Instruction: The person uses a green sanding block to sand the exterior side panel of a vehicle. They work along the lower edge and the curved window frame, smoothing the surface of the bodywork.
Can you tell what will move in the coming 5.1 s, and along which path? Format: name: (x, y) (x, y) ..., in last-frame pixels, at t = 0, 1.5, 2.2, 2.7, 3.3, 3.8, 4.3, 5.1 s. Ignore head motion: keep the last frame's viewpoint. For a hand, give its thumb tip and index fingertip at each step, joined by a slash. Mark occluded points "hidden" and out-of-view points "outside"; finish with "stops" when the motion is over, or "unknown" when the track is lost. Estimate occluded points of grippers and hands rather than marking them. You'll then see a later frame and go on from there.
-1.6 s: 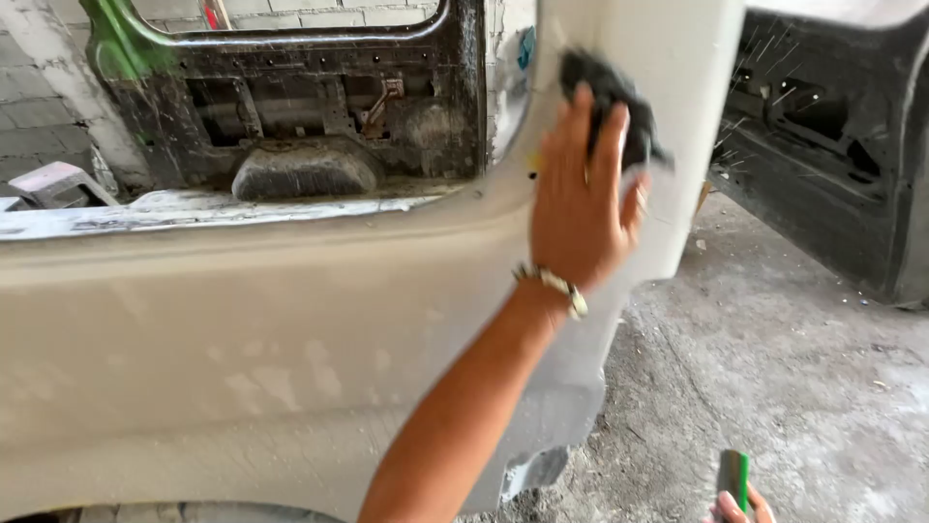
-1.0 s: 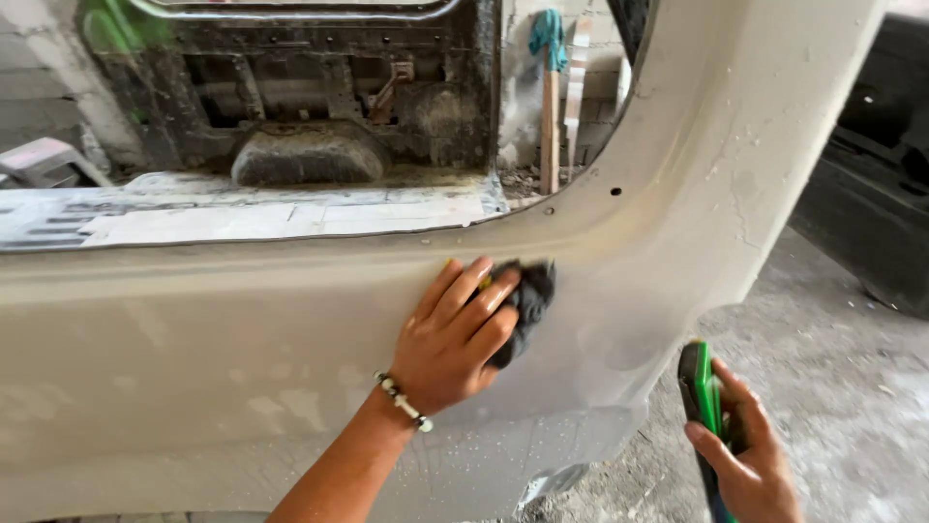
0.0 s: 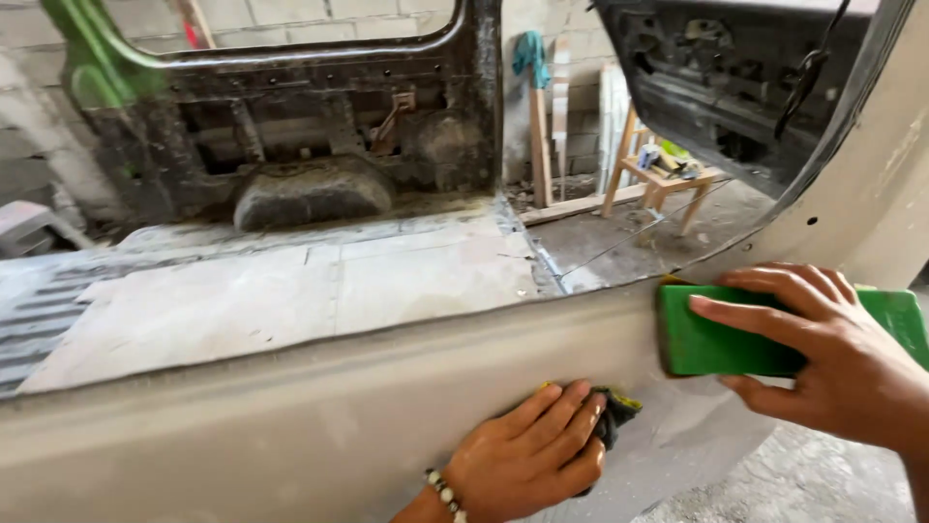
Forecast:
green sanding block: (791, 331) (711, 374) (747, 386) (793, 360) (788, 359) (774, 360) (736, 376) (733, 376)
dark gray and yellow cloth: (604, 421) (561, 375) (552, 395) (552, 390) (551, 387) (547, 390) (546, 399) (550, 390)
left hand: (587, 456)/(586, 441) (566, 377)/(560, 353) (561, 384)/(555, 359) (553, 380)/(558, 353) (545, 382)/(559, 351) (542, 384)/(558, 353) (548, 388)/(557, 360) (545, 376)/(554, 348)
right hand: (723, 376)/(687, 302) (689, 319)/(731, 277) (654, 314)/(676, 257) (688, 296)/(711, 238) (674, 289)/(691, 253) (648, 299)/(666, 257) (643, 296)/(653, 272) (687, 305)/(725, 283)

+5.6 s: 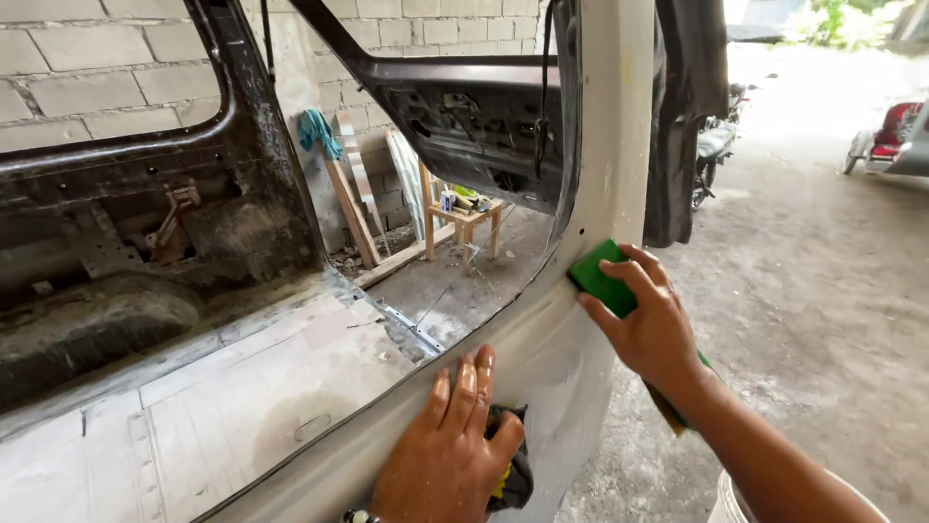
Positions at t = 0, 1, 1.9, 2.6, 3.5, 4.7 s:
green sanding block: (639, 328) (538, 504) (596, 501) (664, 521) outside (533, 472)
dark gray and yellow cloth: (508, 462) outside (371, 502) (596, 320) outside outside
left hand: (503, 451)/(495, 415) outside (355, 458)/(363, 439) (588, 300)/(584, 298) outside outside
right hand: (581, 304)/(600, 272) (427, 445)/(444, 394) (534, 403)/(556, 371) (621, 437)/(632, 406) (401, 489)/(421, 445) (419, 403)/(445, 373)

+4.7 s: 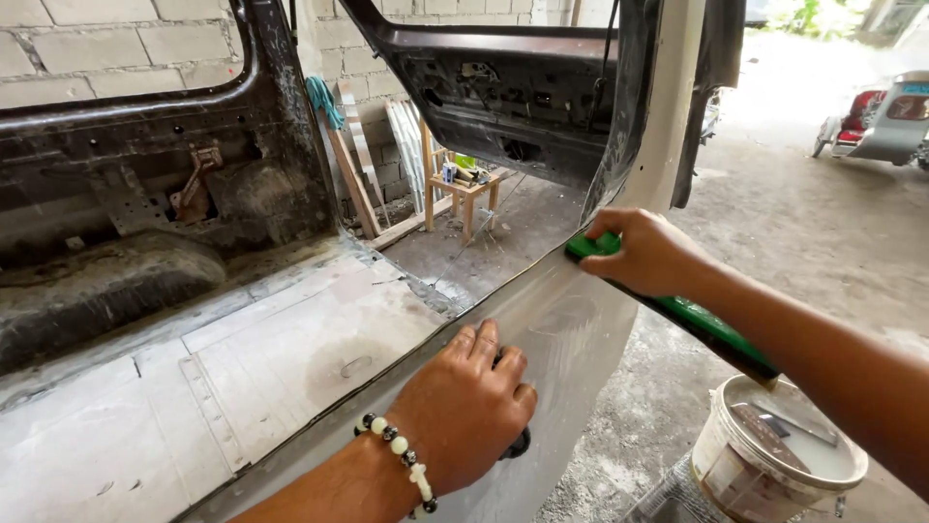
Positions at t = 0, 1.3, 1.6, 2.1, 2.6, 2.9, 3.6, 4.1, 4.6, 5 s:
green sanding block: (671, 305) (642, 345) (628, 365) (537, 445) (582, 388) (570, 395) (541, 381) (638, 350) (624, 330) (577, 308)
dark gray and yellow cloth: (515, 433) (509, 439) (494, 454) (443, 503) (443, 521) outside (447, 513) (462, 509) stops
left hand: (504, 417)/(504, 393) (497, 424)/(493, 396) (477, 443)/(485, 412) (447, 488)/(438, 461) (438, 498)/(435, 466) (439, 497)/(445, 467) (450, 475)/(445, 446) (457, 468)/(447, 443) stops
right hand: (584, 268)/(595, 253) (558, 288)/(570, 264) (553, 317)/(560, 285) (495, 381)/(513, 340) (535, 319)/(557, 295) (520, 339)/(542, 311) (526, 330)/(559, 308) (574, 317)/(575, 286) (565, 356)/(536, 310) (562, 363)/(516, 327)

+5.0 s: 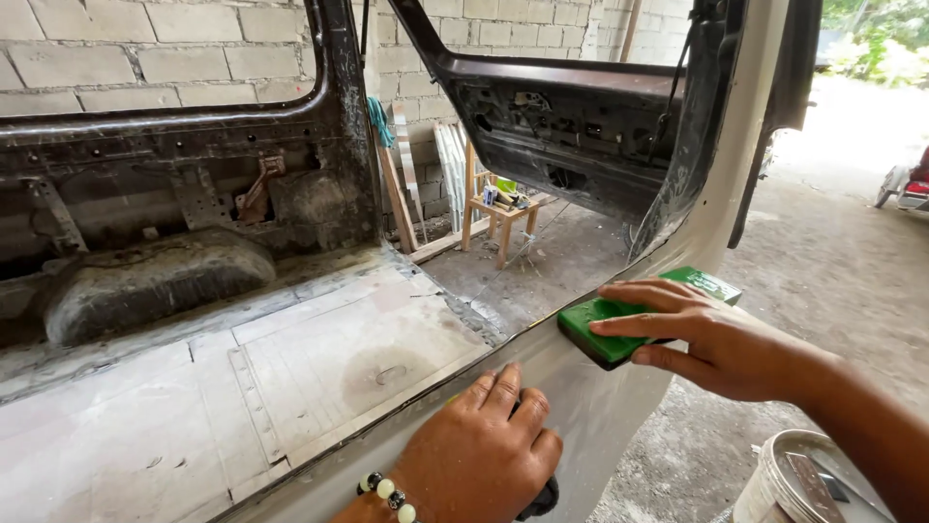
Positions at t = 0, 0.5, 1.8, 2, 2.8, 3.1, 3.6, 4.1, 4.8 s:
green sanding block: (649, 314) (663, 327) (670, 428) (569, 512) (619, 504) outside outside outside outside
dark gray and yellow cloth: (541, 495) (550, 493) (503, 508) (492, 491) (583, 400) outside outside outside outside
left hand: (538, 455)/(527, 433) (547, 451)/(537, 432) (485, 519)/(506, 453) outside/(502, 444) (570, 376)/(570, 360) outside outside outside outside
right hand: (631, 366)/(588, 328) (626, 365)/(589, 311) (611, 358)/(640, 315) (537, 451)/(556, 384) (588, 417)/(623, 372) outside/(480, 459) (487, 446)/(536, 394) outside/(390, 444) (445, 455)/(462, 373)

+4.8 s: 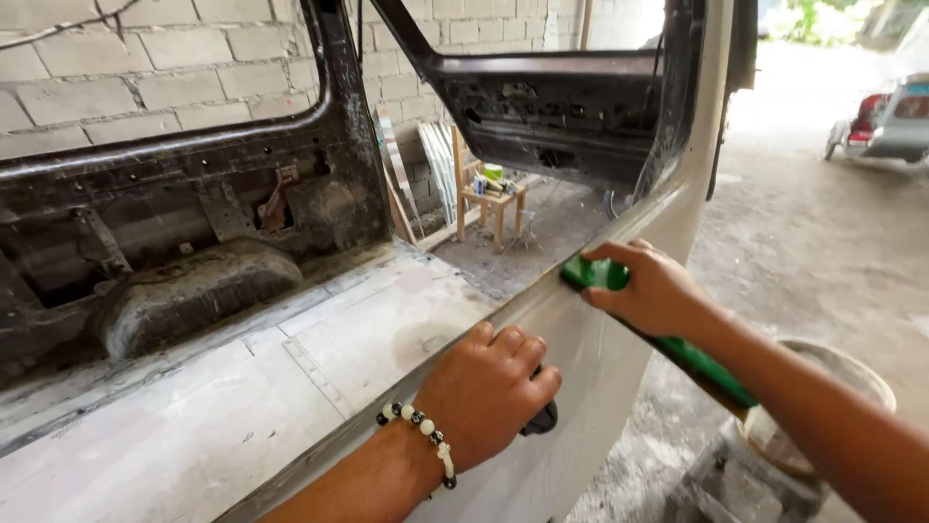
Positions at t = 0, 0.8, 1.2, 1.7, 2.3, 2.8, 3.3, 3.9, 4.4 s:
green sanding block: (656, 334) (657, 327) (625, 372) (591, 371) (569, 390) (556, 387) (599, 342) (538, 371) (554, 400)
dark gray and yellow cloth: (540, 417) (539, 416) (539, 422) (537, 423) (539, 422) (540, 416) (545, 402) (537, 398) (548, 411)
left hand: (526, 395)/(534, 380) (516, 411)/(535, 380) (520, 408)/(536, 390) (522, 409)/(534, 387) (509, 426)/(539, 384) (516, 429)/(544, 377) (534, 421)/(548, 367) (524, 428)/(538, 360) (525, 403)/(543, 375)
right hand: (590, 294)/(589, 251) (586, 321)/(573, 274) (567, 331)/(569, 285) (561, 337)/(575, 291) (558, 346)/(589, 314) (551, 365)/(579, 332) (611, 296)/(638, 276) (528, 416)/(552, 395) (541, 395)/(563, 356)

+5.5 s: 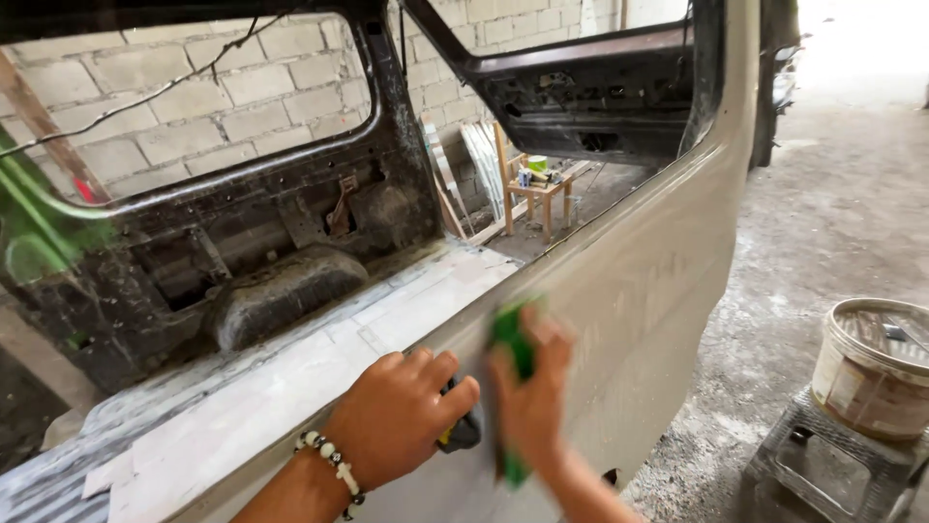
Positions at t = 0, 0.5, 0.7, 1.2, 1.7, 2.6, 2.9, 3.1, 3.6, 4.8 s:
green sanding block: (512, 392) (495, 391) (553, 334) (488, 408) (537, 351) (564, 352) (497, 403) (548, 361) (620, 331) (607, 380)
dark gray and yellow cloth: (462, 427) (461, 425) (463, 422) (456, 427) (466, 420) (465, 409) (466, 399) (469, 397) (469, 398) (468, 405)
left hand: (442, 417)/(464, 390) (441, 441)/(461, 389) (445, 440)/(462, 387) (443, 441)/(460, 387) (449, 441)/(466, 382) (462, 427)/(465, 373) (459, 429)/(468, 368) (466, 422)/(471, 369) stops
right hand: (501, 350)/(527, 313) (494, 360)/(513, 318) (555, 283)/(585, 259) (495, 356)/(523, 317) (528, 314)/(557, 280) (570, 305)/(600, 285) (495, 389)/(514, 353) (543, 326)/(578, 296) (546, 310)/(543, 261) (517, 349)/(512, 296)

